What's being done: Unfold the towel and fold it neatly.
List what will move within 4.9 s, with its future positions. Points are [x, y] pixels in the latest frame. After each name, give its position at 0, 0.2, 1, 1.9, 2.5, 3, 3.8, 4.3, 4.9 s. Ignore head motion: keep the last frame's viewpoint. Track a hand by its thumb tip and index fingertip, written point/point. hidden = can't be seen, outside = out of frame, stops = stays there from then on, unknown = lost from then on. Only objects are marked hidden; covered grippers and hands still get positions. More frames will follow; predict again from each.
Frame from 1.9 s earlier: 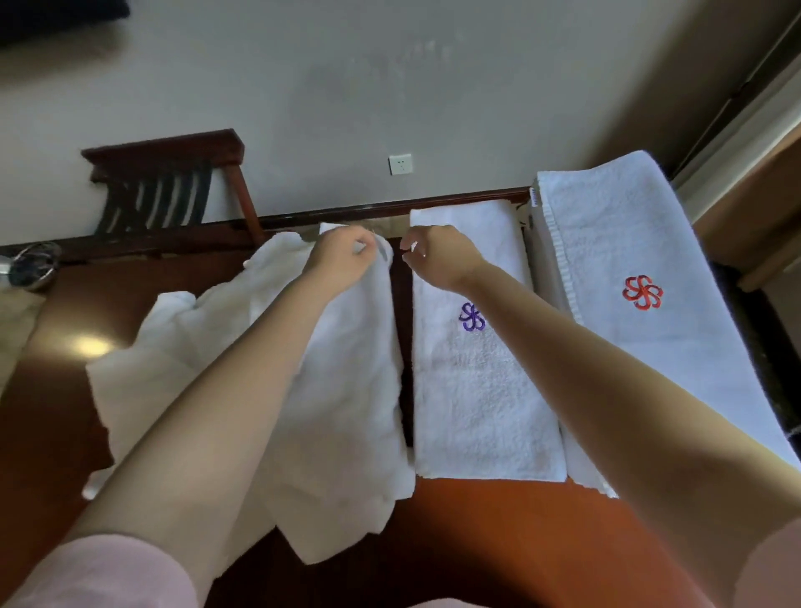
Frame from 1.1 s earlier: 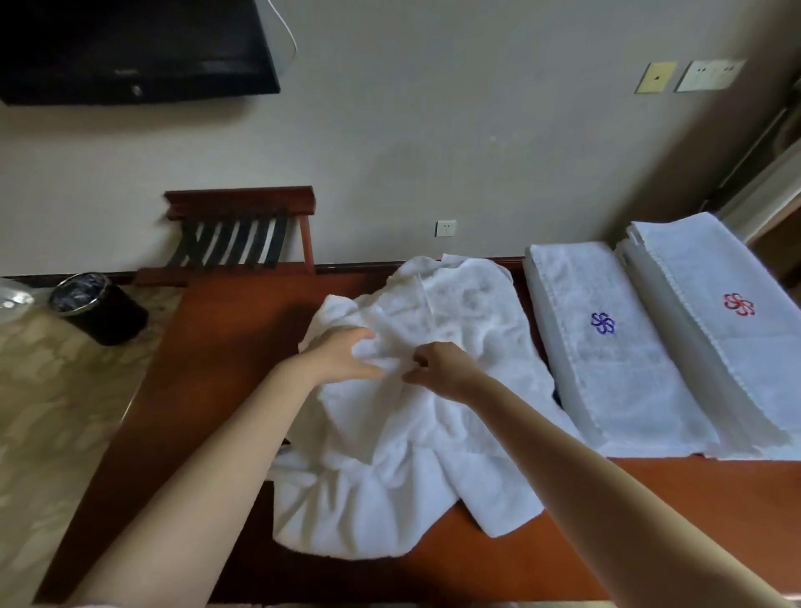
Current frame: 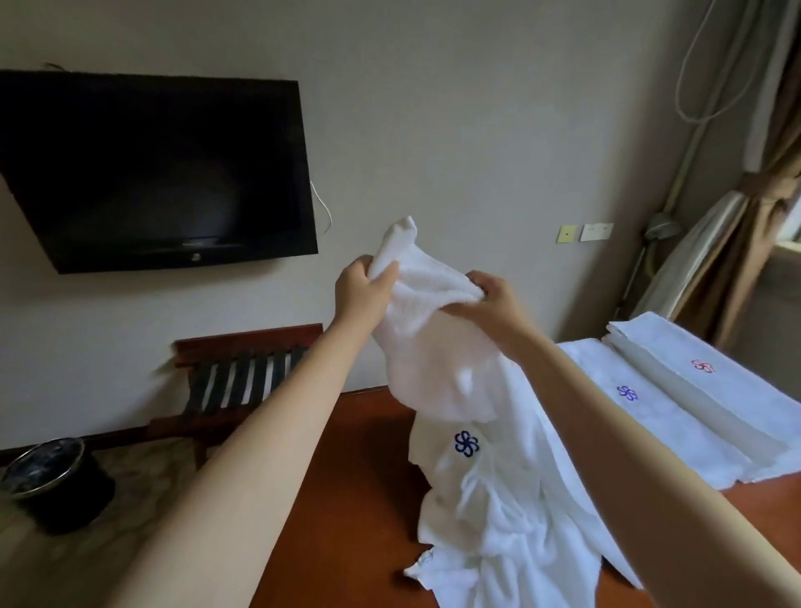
white towel with red flower: [444, 351] [402, 358] [279, 339] [347, 525] [335, 533] [332, 539] [340, 534] stops
white towel with purple flower: [488, 514] [488, 514] [488, 514] [488, 514] [488, 514] [435, 538] [533, 359] [521, 414] [497, 418]
left hand: [390, 264]/[387, 277] [356, 255]/[362, 269] [279, 224]/[272, 212] [324, 473]/[336, 460] [353, 518]/[348, 501] [347, 494]/[331, 485] [523, 354]/[512, 334] [495, 405]/[504, 399] [325, 428]/[331, 428]
right hand: [436, 305]/[451, 301] [392, 293]/[390, 268] [248, 372]/[271, 359] [394, 495]/[392, 482] [410, 519]/[415, 509] [414, 565]/[427, 517] [565, 350]/[564, 338] [553, 439]/[554, 412] [353, 481]/[374, 465]

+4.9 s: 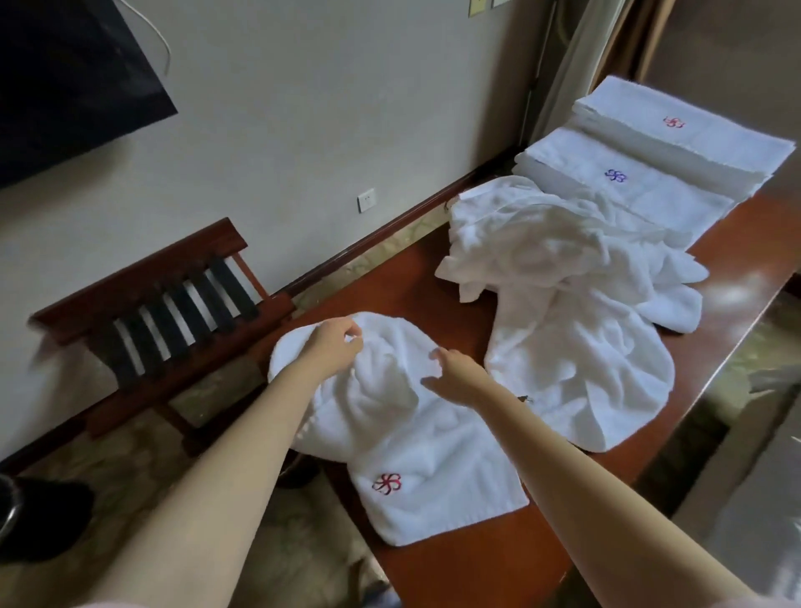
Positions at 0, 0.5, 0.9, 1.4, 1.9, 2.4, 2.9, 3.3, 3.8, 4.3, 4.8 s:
white towel with red flower: [400, 426] [388, 415] [401, 416] [385, 388] [406, 371] [404, 399] [411, 418] [413, 402] [428, 423] [462, 273] [450, 332]
left hand: [356, 343]/[359, 340] [391, 407]/[383, 394] [404, 338]/[373, 350] [347, 272]/[344, 276] [386, 193]/[348, 212] [418, 249]/[378, 268] [397, 283]/[370, 311] [367, 232]/[327, 252] [420, 358]/[409, 352] [386, 115]/[394, 124] [348, 329]/[354, 335]
right hand: [419, 382]/[426, 354] [403, 388]/[408, 379] [402, 368]/[419, 376] [410, 335]/[416, 352] [421, 356]/[430, 361] [397, 335]/[411, 318] [431, 342]/[429, 359] [419, 377]/[429, 366] [462, 350]/[465, 341] [552, 204]/[546, 206] [393, 394]/[397, 386]

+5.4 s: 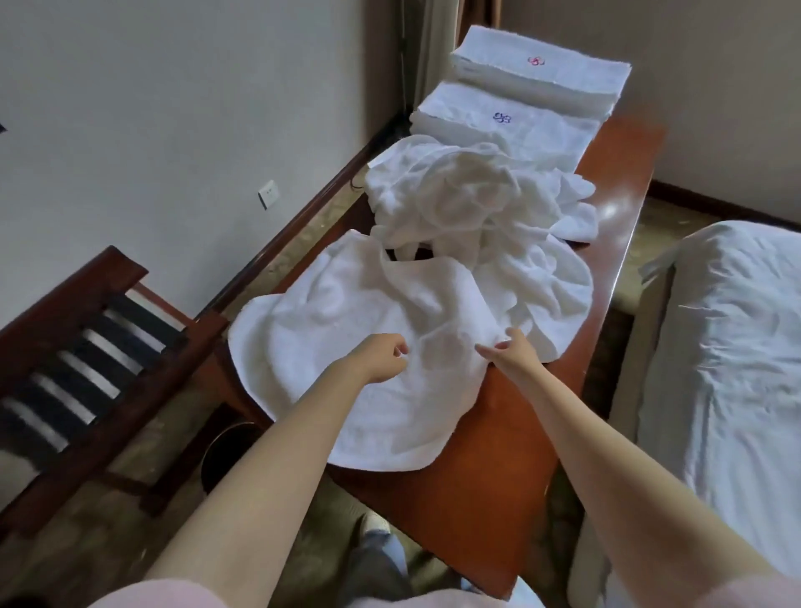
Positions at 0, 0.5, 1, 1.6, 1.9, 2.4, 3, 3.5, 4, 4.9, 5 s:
white towel with red flower: [363, 345] [377, 345] [383, 346] [387, 360] [392, 360] [400, 373] [406, 404] [495, 405] [468, 422] [356, 368] [356, 370]
left hand: [404, 359]/[409, 351] [460, 356]/[443, 352] [380, 321]/[382, 340] [456, 412]/[435, 387] [442, 400]/[431, 391] [454, 383]/[440, 374] [328, 412]/[325, 385] [412, 350]/[367, 402] [367, 393]/[359, 437] [248, 339]/[242, 345] [257, 338]/[245, 342]
right hand: [474, 346]/[497, 338] [461, 316]/[474, 323] [450, 337]/[446, 347] [498, 364]/[494, 347] [508, 378]/[499, 367] [505, 354]/[508, 356] [518, 373]/[534, 380] [650, 177]/[654, 185] [542, 290]/[543, 299] [360, 285]/[356, 260] [343, 304]/[340, 278]

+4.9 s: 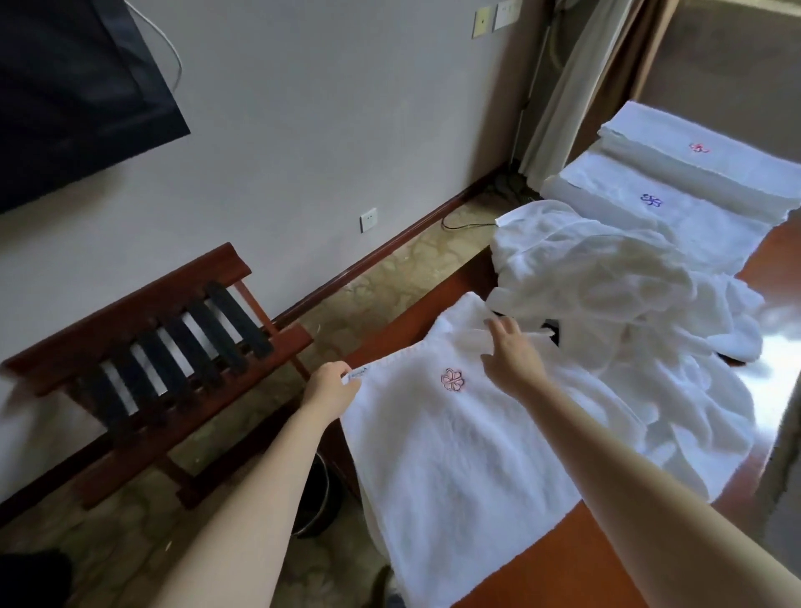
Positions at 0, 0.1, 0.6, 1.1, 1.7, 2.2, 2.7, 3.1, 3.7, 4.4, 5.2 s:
white towel with red flower: [463, 445] [462, 447] [466, 441] [473, 441] [474, 449] [465, 452] [443, 431] [443, 433] [444, 421] [457, 398] [461, 432]
crumpled white towel: [682, 414] [682, 414] [682, 414] [682, 414] [682, 414] [682, 414] [682, 414] [682, 414] [678, 405] [723, 386] [711, 391]
left hand: [355, 380]/[349, 386] [362, 380]/[353, 384] [372, 362]/[359, 372] [394, 372]/[373, 374] [391, 358]/[388, 333] [368, 362]/[370, 365] [313, 344]/[316, 347] [375, 381]/[366, 391] [566, 400]/[558, 373] [659, 380]/[654, 366] [425, 399]/[404, 367]
right hand: [485, 354]/[483, 324] [461, 368]/[460, 339] [427, 381]/[428, 355] [405, 350]/[411, 349] [455, 344]/[450, 338] [437, 398]/[446, 376] [443, 361]/[443, 357] [488, 397]/[495, 373] [623, 391]/[634, 390] [682, 385]/[680, 375] [516, 380]/[517, 380]

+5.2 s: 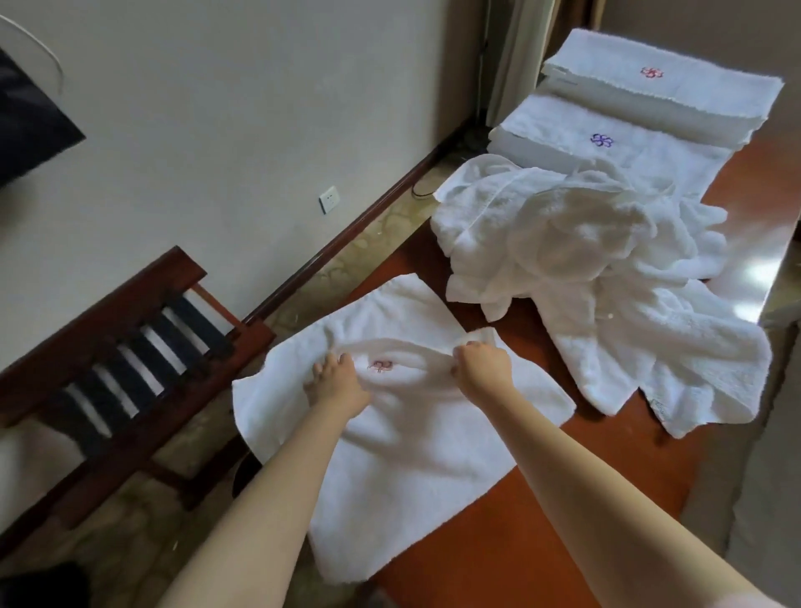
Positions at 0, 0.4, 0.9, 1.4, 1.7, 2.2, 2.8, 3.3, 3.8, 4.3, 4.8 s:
white towel with red flower: [400, 420] [377, 429] [372, 422] [353, 272] [368, 371] [403, 475] [316, 342] [142, 122] [115, 127] [348, 352] [520, 452]
left hand: [366, 390]/[343, 359] [281, 380]/[270, 350] [280, 364]/[271, 344] [278, 292]/[261, 291] [361, 442]/[334, 432] [280, 385]/[282, 394] [98, 136]/[99, 161] outside outside [264, 320]/[253, 332] [486, 508]/[469, 509]
right hand: [457, 358]/[460, 358] [385, 314]/[387, 308] [388, 313]/[387, 300] [409, 242]/[405, 227] [456, 420]/[441, 359] [468, 401]/[466, 373] [330, 103]/[345, 84] outside outside [476, 258]/[471, 238] [662, 427]/[685, 419]

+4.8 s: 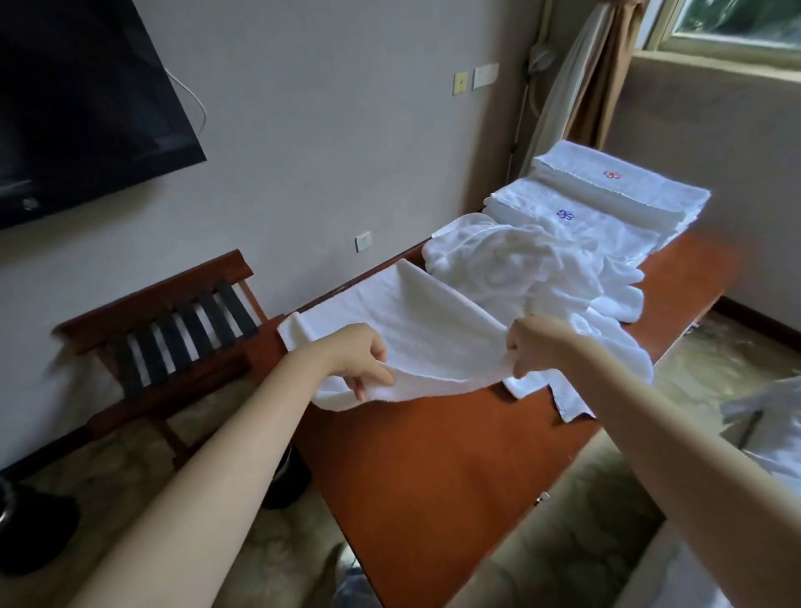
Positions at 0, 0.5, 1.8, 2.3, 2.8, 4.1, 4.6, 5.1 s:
white towel with red flower: [407, 338] [379, 347] [365, 343] [379, 384] [383, 392] [379, 354] [381, 360] [372, 352]
left hand: [383, 374]/[371, 369] [340, 320]/[320, 324] [352, 353]/[355, 334] [386, 363]/[380, 361] [408, 308]/[396, 316] [373, 268]/[366, 271] [377, 276]/[374, 275] [360, 258]/[363, 254]
right hand: [519, 369]/[525, 355] [464, 309]/[471, 300] [429, 357]/[428, 361] [481, 399]/[493, 397] [433, 347]/[446, 337] [457, 320]/[465, 333] [458, 328]/[469, 332] [452, 317]/[464, 319]

